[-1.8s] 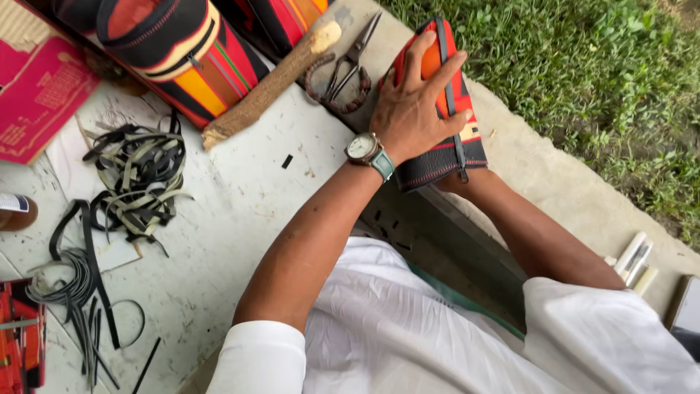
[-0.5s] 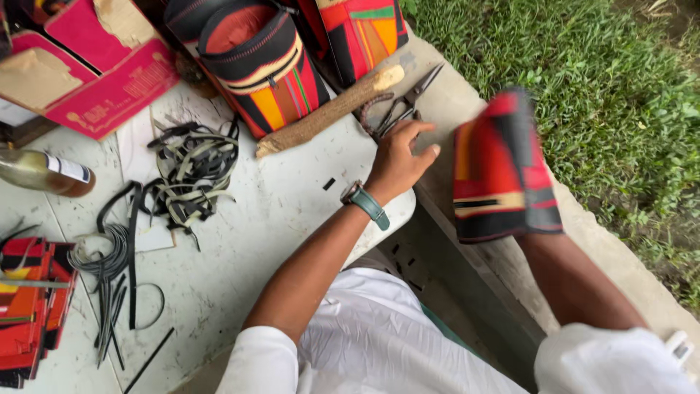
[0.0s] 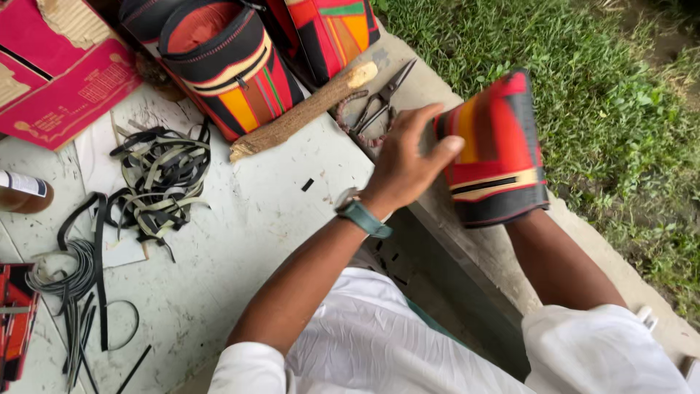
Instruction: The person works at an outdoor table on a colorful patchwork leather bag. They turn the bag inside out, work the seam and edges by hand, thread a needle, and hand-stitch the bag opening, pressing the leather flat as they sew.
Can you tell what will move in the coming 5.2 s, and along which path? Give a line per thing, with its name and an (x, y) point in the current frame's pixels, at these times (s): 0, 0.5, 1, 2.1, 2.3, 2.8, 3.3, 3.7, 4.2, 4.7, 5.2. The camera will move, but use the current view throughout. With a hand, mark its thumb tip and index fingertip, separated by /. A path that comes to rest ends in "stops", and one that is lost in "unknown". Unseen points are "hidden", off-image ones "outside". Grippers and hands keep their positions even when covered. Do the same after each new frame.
red patchwork leather pouch with laced seams: (492, 151) (498, 154) (495, 154) (342, 243) (281, 223) (265, 232) (473, 141) (449, 169) (486, 202) (488, 202) (493, 199)
thick wooden stick: (304, 113) (304, 113) (304, 113) (304, 113) (298, 111) (323, 93) outside (534, 162) (614, 186) (584, 188) (628, 202)
left hand: (461, 142)/(444, 100) (518, 169)/(518, 108) (506, 172)/(509, 110) (326, 276)/(322, 197) (271, 264)/(245, 190) (262, 272)/(223, 210) (456, 188)/(440, 115) (464, 199)/(455, 135) (463, 222)/(458, 163) (459, 221)/(463, 165) (462, 221)/(462, 158)
right hand: (444, 144)/(452, 101) (452, 157)/(462, 113) (481, 219)/(467, 198) (427, 249)/(409, 224) (316, 123)/(302, 96) (279, 119)/(268, 98) (682, 45)/outside (479, 169)/(501, 93) (615, 212)/outside (611, 214)/outside (592, 215)/(675, 164)

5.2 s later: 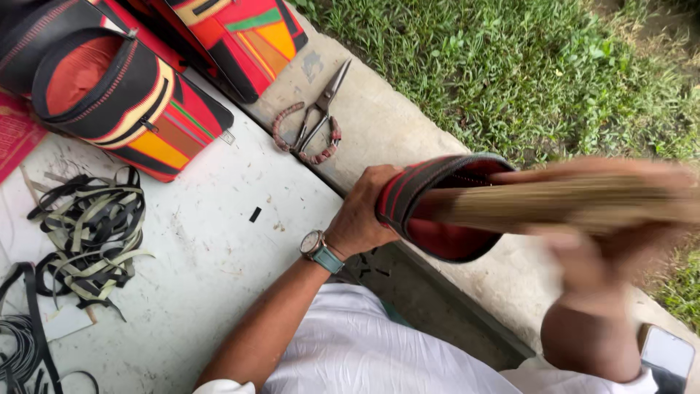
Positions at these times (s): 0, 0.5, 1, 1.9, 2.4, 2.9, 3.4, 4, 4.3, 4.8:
red patchwork leather pouch with laced seams: (437, 206) (436, 192) (439, 192) (434, 189) (437, 194) (438, 183) (436, 190) (421, 168) (436, 177) (415, 168)
thick wooden stick: (552, 205) (505, 201) (573, 187) (522, 183) (553, 192) (559, 178) (552, 174) (482, 180) (530, 160) (547, 162)
left hand: (414, 228)/(402, 171) (406, 224)/(402, 169) (410, 223)/(404, 167) (407, 221)/(400, 165) (411, 224)/(405, 167) (410, 220)/(398, 163) (406, 221)/(394, 158) (401, 214)/(391, 153) (403, 214)/(394, 155) (367, 197)/(357, 158)
right hand: (518, 230)/(579, 184) (490, 233)/(531, 171) (550, 209)/(645, 165) (517, 226)/(590, 161) (507, 230)/(571, 180) (547, 198)/(630, 157) (547, 189)/(630, 129) (477, 216)/(547, 151) (507, 214)/(564, 146) (480, 211)/(487, 160)

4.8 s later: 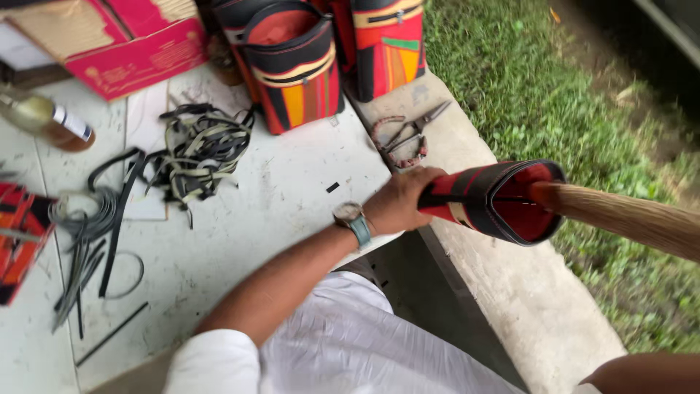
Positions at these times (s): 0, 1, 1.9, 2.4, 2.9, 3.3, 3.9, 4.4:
red patchwork leather pouch with laced seams: (490, 201) (189, 158) (222, 161) (284, 125) (369, 86) (283, 144) (392, 60) (406, 68)
thick wooden stick: (623, 216) (302, 197) (299, 184) (296, 187) stops
scissors with wrapped handles: (413, 129) (413, 129) (413, 129) (413, 129) (413, 124) (412, 121) (467, 184) (470, 185)
left hand: (438, 212)/(445, 176) (167, 186)/(200, 166) (191, 212)/(253, 181) (306, 172)/(255, 133) (384, 136)/(336, 94) (298, 182)/(256, 151) (395, 112)/(362, 79) (407, 107)/(363, 79)
right hand: (555, 238)/(588, 189) (292, 254)/(249, 246) (293, 244)/(270, 201) (430, 100)/(382, 78) (488, 104)/(436, 88) (373, 145)/(389, 103) (428, 211)/(443, 185) (435, 214)/(447, 186)

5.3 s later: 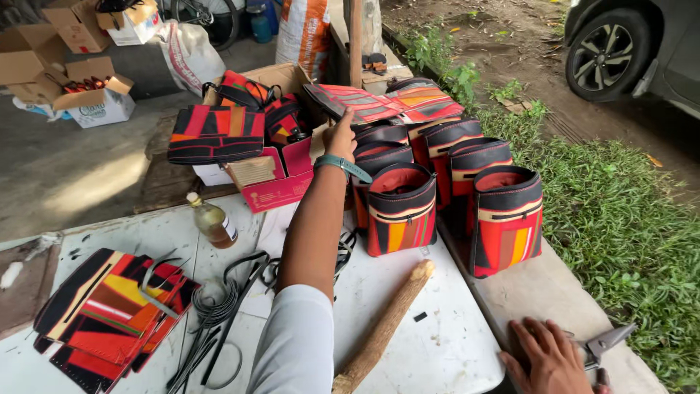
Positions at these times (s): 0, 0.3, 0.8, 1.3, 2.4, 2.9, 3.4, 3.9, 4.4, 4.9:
scissors with wrapped handles: (588, 352) (587, 351) (556, 342) (476, 345) (442, 272) (445, 286) stops
red and black patchwork pouch with open seams: (350, 104) (352, 96) (318, 114) (243, 232) outside (348, 349) (362, 347) (342, 361) (386, 352) (379, 350)
left hand: (352, 100)/(352, 116) (358, 100)/(356, 98) (304, 117)/(297, 101) (191, 315)/(197, 305) outside/(236, 375) (306, 334)/(304, 329) (350, 350)/(344, 334) (325, 361)/(325, 341) (365, 358)/(363, 338) (362, 349)/(361, 329)
right hand: (508, 356)/(518, 322) (502, 349)/(510, 328) (502, 359)/(494, 338) (428, 391)/(415, 366) (432, 321)/(424, 307) (414, 338)/(420, 299) (401, 343)/(388, 320) (367, 361)/(365, 333) (419, 356)/(404, 336) (429, 377)/(414, 351)

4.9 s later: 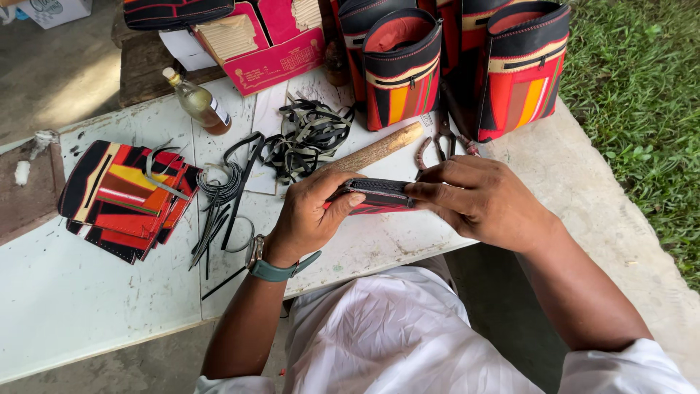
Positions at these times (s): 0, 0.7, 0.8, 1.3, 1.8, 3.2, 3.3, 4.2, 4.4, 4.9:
red and black patchwork pouch with open seams: (377, 197) (384, 189) (381, 190) (409, 190) (450, 200) (461, 206) (460, 212) (460, 214) (474, 223) (481, 195)
left hand: (360, 196)/(358, 178) (374, 181)/(365, 172) (375, 186)/(372, 158) (423, 199)/(413, 169) (454, 162)/(438, 159) (465, 177)/(453, 173) (463, 178)/(445, 171) (448, 198)/(431, 180) (461, 201)/(448, 180) (443, 230)/(447, 220)
right hand: (425, 215)/(410, 190) (393, 176)/(410, 150) (397, 188)/(416, 154) (425, 185)/(432, 168) (477, 163)/(486, 165) (494, 169)/(490, 178) (491, 169)/(490, 180) (472, 157)/(474, 167) (458, 172)/(455, 159) (482, 238)/(504, 188)

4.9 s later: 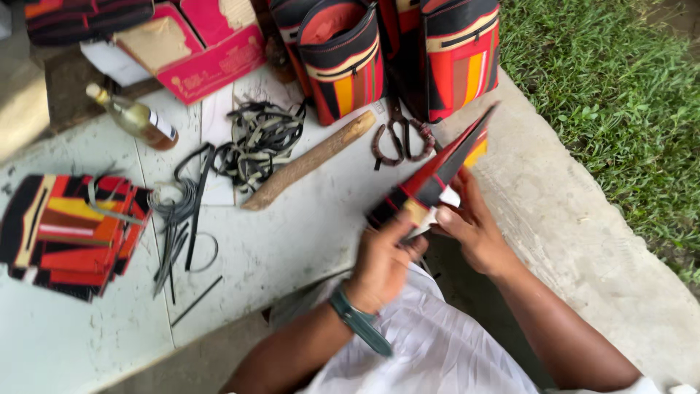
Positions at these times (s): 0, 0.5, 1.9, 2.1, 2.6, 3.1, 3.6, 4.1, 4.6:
red and black patchwork pouch with open seams: (435, 175) (429, 185) (388, 179) (388, 181) (395, 174) (405, 171) (443, 194) (447, 184) (459, 183)
left hand: (403, 215)/(407, 205) (377, 224)/(370, 208) (396, 178)/(380, 95) (394, 169)/(378, 99) (396, 153)/(378, 87) (371, 156)/(352, 97) (411, 182)/(398, 122) (434, 178)/(401, 96) (460, 197)/(407, 91)
right hand: (441, 217)/(457, 165) (432, 206)/(442, 170) (403, 192)/(405, 159) (409, 169)/(405, 130) (422, 160)/(416, 131) (412, 207)/(407, 176) (412, 164)/(403, 132) (409, 153)/(405, 120) (438, 145)/(423, 115)

